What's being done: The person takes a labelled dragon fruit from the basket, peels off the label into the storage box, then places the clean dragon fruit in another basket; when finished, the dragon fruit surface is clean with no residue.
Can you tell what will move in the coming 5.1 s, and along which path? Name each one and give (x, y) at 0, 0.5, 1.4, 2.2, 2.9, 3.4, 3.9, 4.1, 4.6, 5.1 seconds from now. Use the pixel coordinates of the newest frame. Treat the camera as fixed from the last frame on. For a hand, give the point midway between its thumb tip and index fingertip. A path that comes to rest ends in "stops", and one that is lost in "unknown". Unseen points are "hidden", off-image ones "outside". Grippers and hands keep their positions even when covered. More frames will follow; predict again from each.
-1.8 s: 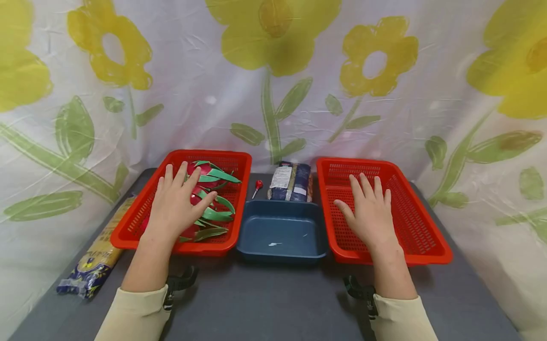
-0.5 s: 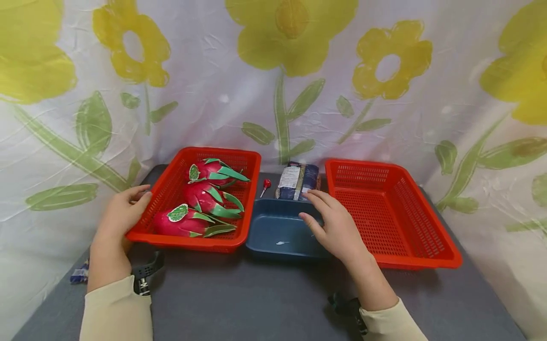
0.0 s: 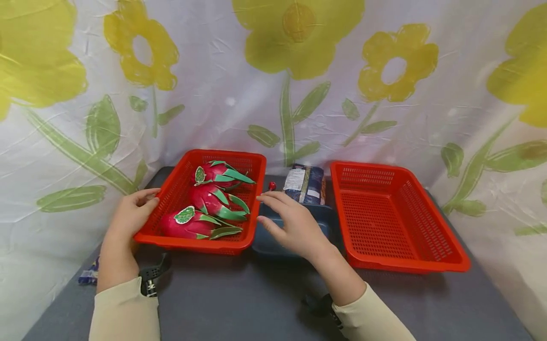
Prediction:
pink dragon fruit: (188, 225) (188, 225) (184, 225) (190, 199) (270, 236) (291, 287) (295, 282) (296, 282) (300, 281) (293, 278)
round green and white label: (185, 215) (185, 215) (186, 216) (192, 188) (273, 228) (288, 276) (292, 269) (293, 270) (293, 270) (291, 275)
left hand: (155, 193) (155, 192) (155, 193) (155, 193) (155, 193) (154, 193) (155, 176) (194, 180) (277, 271) (280, 283)
right hand: (252, 209) (212, 217) (195, 219) (206, 194) (282, 234) (296, 278) (300, 273) (301, 273) (301, 275) (294, 270)

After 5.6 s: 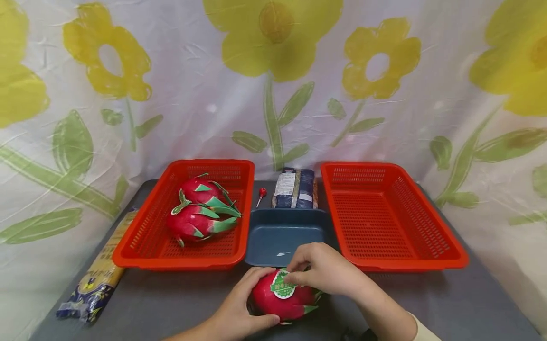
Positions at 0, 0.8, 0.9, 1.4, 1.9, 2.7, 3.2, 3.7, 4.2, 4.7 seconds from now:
pink dragon fruit: (284, 296) (283, 293) (284, 293) (284, 294) (284, 295) (285, 295) (285, 296) (284, 298) (283, 303) (304, 271)
round green and white label: (283, 284) (283, 244) (284, 243) (285, 257) stops
left hand: (274, 289) (272, 287) (272, 288) (273, 289) (273, 289) (275, 291) (276, 292) (276, 287) (276, 298) (282, 266)
right hand: (279, 279) (281, 241) (282, 241) (282, 257) (287, 259) (351, 207) (421, 199) (429, 225) (427, 221) (423, 229)

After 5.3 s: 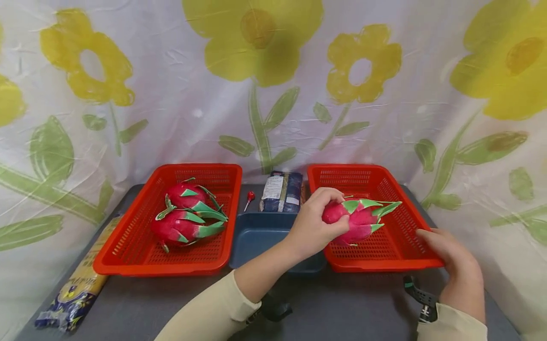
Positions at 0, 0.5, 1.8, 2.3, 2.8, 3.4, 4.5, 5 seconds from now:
pink dragon fruit: (350, 221) (361, 245) (349, 245) stops
pink dragon fruit: (178, 228) (178, 228) (178, 228) (178, 228) (178, 228) (168, 227) (161, 219) (235, 281)
round green and white label: (164, 213) (164, 213) (164, 213) (164, 213) (164, 213) (164, 213) (170, 190) (250, 250)
left hand: (339, 212) (354, 243) (195, 174) (117, 215) (115, 227) stops
right hand: (407, 232) (405, 232) (410, 234) (395, 209) (272, 207) (185, 216) (195, 206) (268, 262)

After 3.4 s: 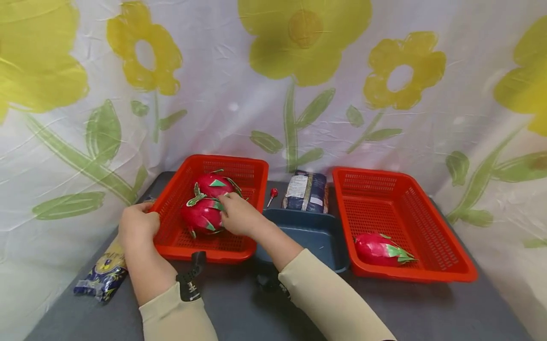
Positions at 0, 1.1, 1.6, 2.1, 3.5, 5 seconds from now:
pink dragon fruit: (203, 214) (209, 206) (280, 270) (291, 297) (298, 300) (299, 295)
round green and white label: (196, 200) (207, 180) (280, 244) (282, 278) (284, 285) (309, 247)
left hand: (149, 209) (149, 209) (149, 208) (158, 181) (286, 285) (284, 287)
right hand: (214, 206) (229, 197) (296, 257) (300, 288) (276, 270) (308, 241)

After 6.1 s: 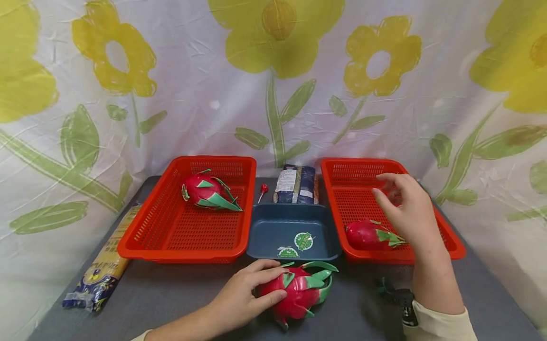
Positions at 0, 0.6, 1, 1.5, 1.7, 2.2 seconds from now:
pink dragon fruit: (291, 293) (292, 292) (298, 305) (338, 260) (369, 225) hidden
left hand: (283, 280) (280, 278) (281, 281) (312, 232) (340, 203) unknown
right hand: (365, 187) (422, 202) (421, 213) stops

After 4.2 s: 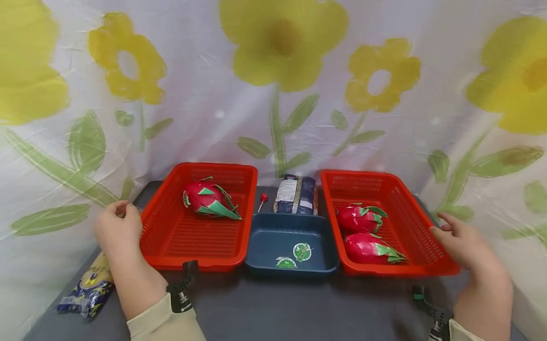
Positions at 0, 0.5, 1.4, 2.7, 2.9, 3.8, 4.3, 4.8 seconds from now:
pink dragon fruit: (206, 198) (206, 198) (203, 199) (257, 206) (277, 240) (281, 296) (286, 300) (291, 300)
round green and white label: (186, 199) (186, 199) (186, 199) (237, 194) (263, 226) (267, 298) (279, 295) (279, 295)
left hand: (126, 202) (135, 215) (136, 214) (136, 215) (137, 214) (141, 196) (263, 235) (280, 293)
right hand: (415, 218) (282, 204) (215, 210) (284, 225) (305, 254) (304, 299) (306, 292) (310, 287)

